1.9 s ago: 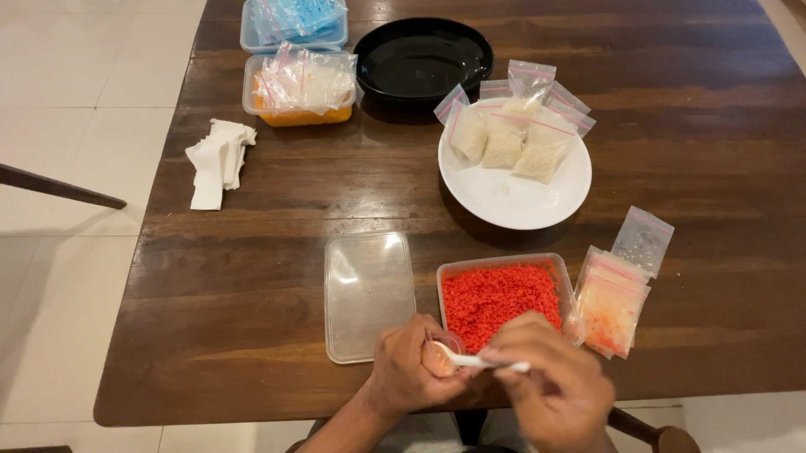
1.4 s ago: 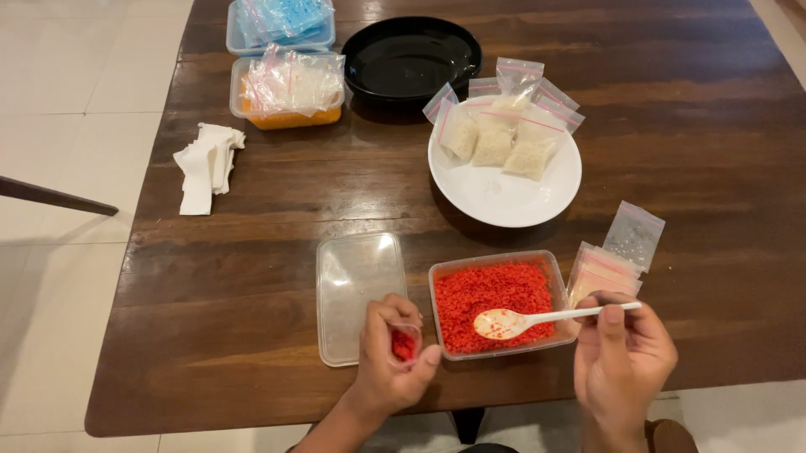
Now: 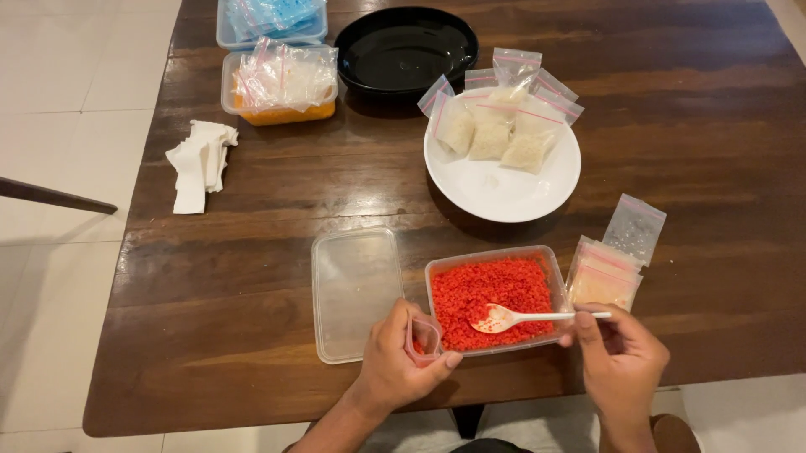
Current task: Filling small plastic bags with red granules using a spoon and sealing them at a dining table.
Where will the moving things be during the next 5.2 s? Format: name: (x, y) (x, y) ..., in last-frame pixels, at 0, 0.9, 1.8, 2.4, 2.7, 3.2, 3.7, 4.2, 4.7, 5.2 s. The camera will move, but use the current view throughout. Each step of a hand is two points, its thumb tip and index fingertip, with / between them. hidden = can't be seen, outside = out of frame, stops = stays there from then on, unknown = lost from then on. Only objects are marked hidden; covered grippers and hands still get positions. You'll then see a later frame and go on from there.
white plastic spoon: (526, 317) (513, 313) (509, 335) (449, 372) (460, 381) (440, 375) (519, 340) (530, 312) (527, 304) (527, 304)
small zip bag with red granules: (423, 338) (425, 341) (430, 344) (434, 349) (431, 353) (435, 353) (435, 352) (420, 336) (522, 229) (526, 162)
left hand: (460, 354)/(422, 337) (466, 364)/(423, 341) (471, 369)/(426, 337) (477, 375)/(425, 346) (475, 373)/(431, 345) (470, 373)/(436, 352) (475, 375)/(427, 344) (468, 356)/(419, 331) (576, 249)/(494, 225) (568, 193)/(523, 151)
right hand: (577, 312)/(573, 308) (564, 320)/(551, 319) (591, 341)/(571, 337) (490, 402)/(472, 396) (492, 427)/(477, 410) (476, 400)/(467, 400) (607, 353)/(582, 338) (587, 293)/(583, 284) (665, 247)/(698, 216) (558, 155)/(536, 156)

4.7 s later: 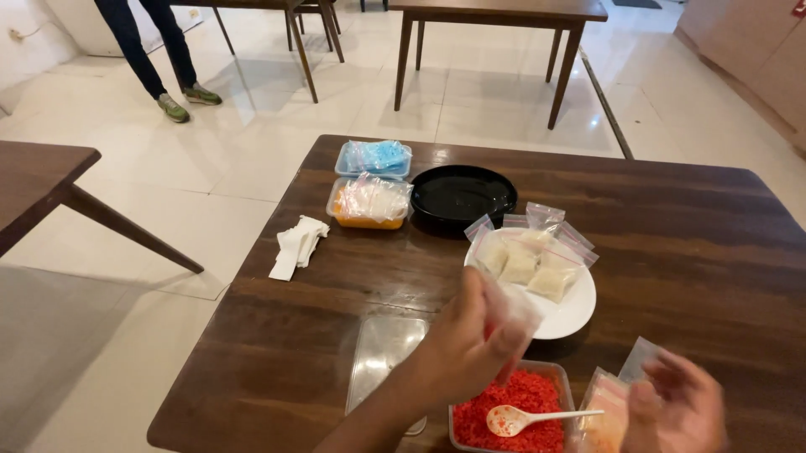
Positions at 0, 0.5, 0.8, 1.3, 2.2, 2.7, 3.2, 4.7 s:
small zip bag with red granules: (508, 317) (522, 277) (529, 276) (541, 280) (539, 277) (535, 278) (537, 281) (496, 301)
left hand: (531, 327)/(495, 316) (544, 302)/(520, 273) (543, 309)/(540, 285) (535, 282)/(536, 288) (525, 265)/(531, 279) (528, 267)/(521, 281) (532, 270)/(530, 277) (445, 234)/(442, 240)
right hand: (646, 374)/(680, 356) (541, 279)/(531, 279) (556, 266)/(544, 273) (566, 272)/(546, 278) (566, 272)/(544, 285) (545, 280)/(536, 277) (545, 274)/(545, 285) (515, 311)/(514, 318)

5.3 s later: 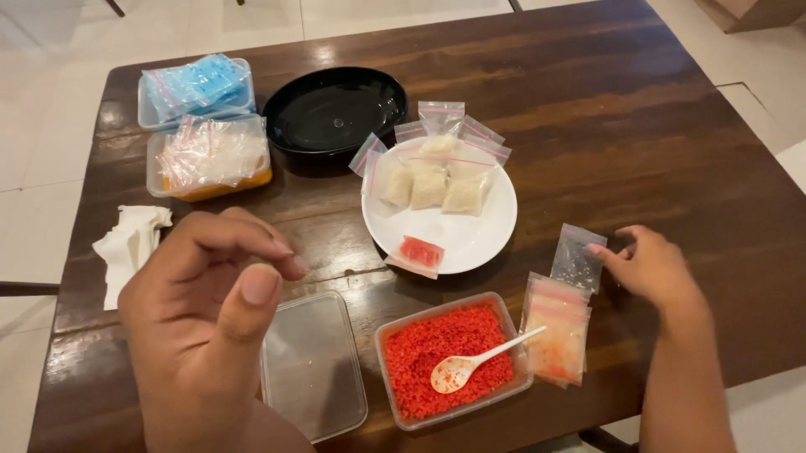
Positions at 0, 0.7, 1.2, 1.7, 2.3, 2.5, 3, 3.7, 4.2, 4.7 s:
small zip bag with pink seal: (557, 331) (507, 323) (492, 317) (493, 316) (509, 318) (508, 318) (486, 314) (428, 320) (466, 304) (472, 349)
left hand: (264, 268)/(279, 256) (240, 287)/(256, 265) (282, 281)/(291, 257) (295, 281)/(303, 257) (308, 279)/(313, 260) (310, 280)/(318, 260) (316, 281)/(320, 264) (443, 312)/(433, 294) (478, 325)/(447, 339) (488, 411)/(503, 336)
right hand: (591, 248)/(615, 236) (560, 320)/(574, 307) (582, 307)/(586, 308) (579, 322)/(582, 304) (595, 311)/(593, 306) (603, 307)/(595, 299) (593, 302)/(594, 295) (615, 310)/(620, 305) (521, 325)/(556, 289) (506, 323)/(494, 325)

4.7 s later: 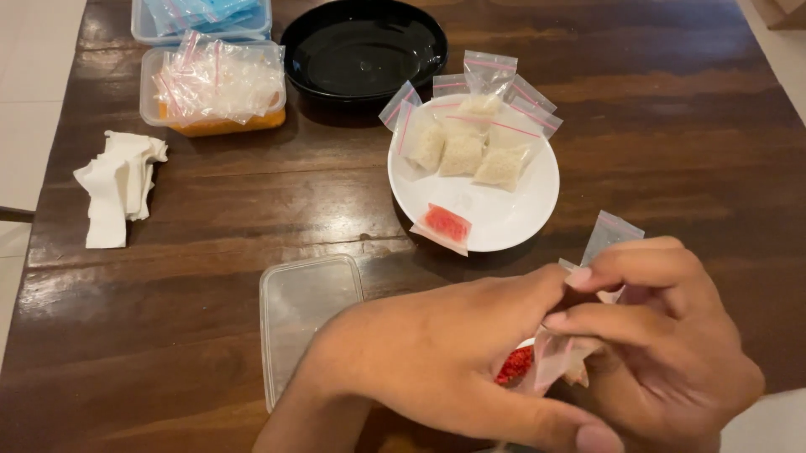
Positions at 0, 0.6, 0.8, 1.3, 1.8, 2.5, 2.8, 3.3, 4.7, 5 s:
white plastic spoon: (509, 345) (509, 345) (509, 345) (509, 345) (509, 345) (509, 345) (509, 345) (492, 346) (508, 366) (508, 365)
small zip bag with pink seal: (554, 352) (542, 353) (536, 339) (529, 331) (529, 334) (515, 312) (449, 292) (379, 350) (388, 361) (388, 361)
left hand: (604, 446)/(583, 338) (584, 439)/(552, 333) (598, 437)/(559, 326) (587, 421)/(528, 317) (585, 430)/(520, 320) (569, 402)/(506, 304) (507, 375)/(455, 275) (421, 397)/(379, 336) (436, 404)/(387, 350) (432, 403)/(390, 348)
right hand: (569, 317)/(554, 319) (570, 307)/(549, 314) (564, 314)/(574, 335) (549, 341)/(551, 337) (542, 345)/(551, 344) (600, 357)/(592, 329) (559, 318)/(558, 300) (526, 331)/(522, 316) (548, 349)/(529, 347) (549, 345)/(528, 344)

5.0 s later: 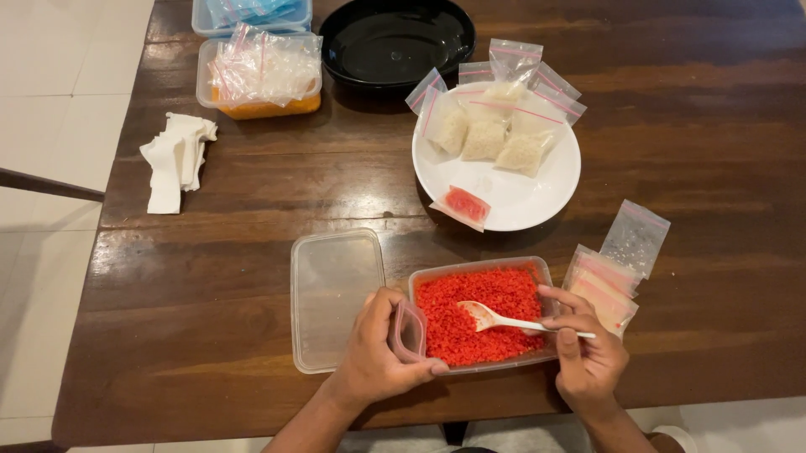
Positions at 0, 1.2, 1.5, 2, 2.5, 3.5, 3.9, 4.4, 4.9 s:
white plastic spoon: (514, 322) (514, 324) (520, 334) (449, 378) (406, 391) (520, 321) (509, 305) (496, 334) (490, 330)
left hand: (446, 370)/(409, 321) (452, 370)/(412, 321) (453, 371)/(414, 319) (461, 373)/(420, 327) (428, 345)/(409, 335) (439, 366)/(402, 325) stops
right hand: (564, 328)/(544, 327) (573, 326)/(552, 324) (592, 336)/(566, 331) (490, 376)/(480, 366) (424, 384)/(407, 369) (594, 297)/(587, 293) (567, 312)/(569, 307) (548, 330)/(544, 329) (544, 332)/(541, 328)

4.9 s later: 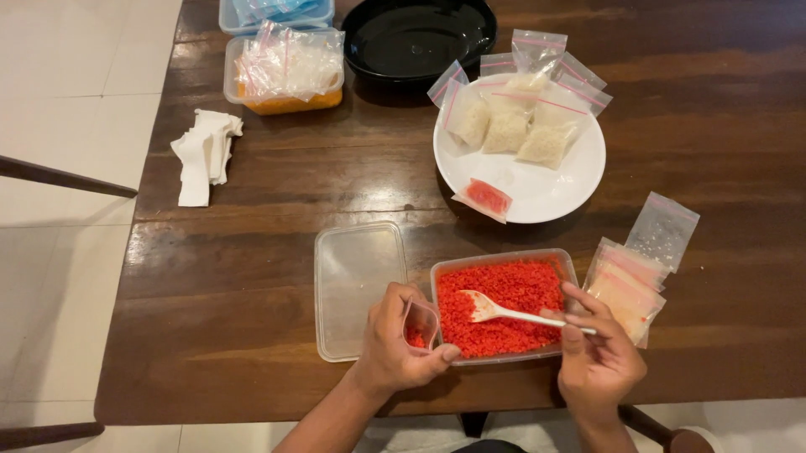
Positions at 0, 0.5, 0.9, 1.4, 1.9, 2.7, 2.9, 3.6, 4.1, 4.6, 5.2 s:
white plastic spoon: (516, 315) (513, 315) (511, 316) (512, 317) (509, 316) (509, 317) (511, 315) (513, 325) (441, 340) (427, 350) (437, 331)
left hand: (460, 350)/(423, 316) (462, 352)/(422, 316) (459, 350)/(424, 316) (460, 350)/(424, 317) (460, 350)/(423, 317) (461, 348)/(420, 314) (462, 349)/(422, 315) (474, 354)/(428, 311) (459, 341)/(430, 316) (442, 364)/(427, 310) (464, 348)/(430, 309)
right hand: (566, 323)/(563, 319) (570, 323)/(566, 321) (567, 323)/(560, 321) (562, 323)/(557, 321) (559, 323)/(554, 320) (561, 322)/(554, 319) (562, 322)/(556, 317) (596, 336)/(591, 330) (455, 352)/(446, 342) (423, 352)/(411, 343) (442, 339)/(440, 325)

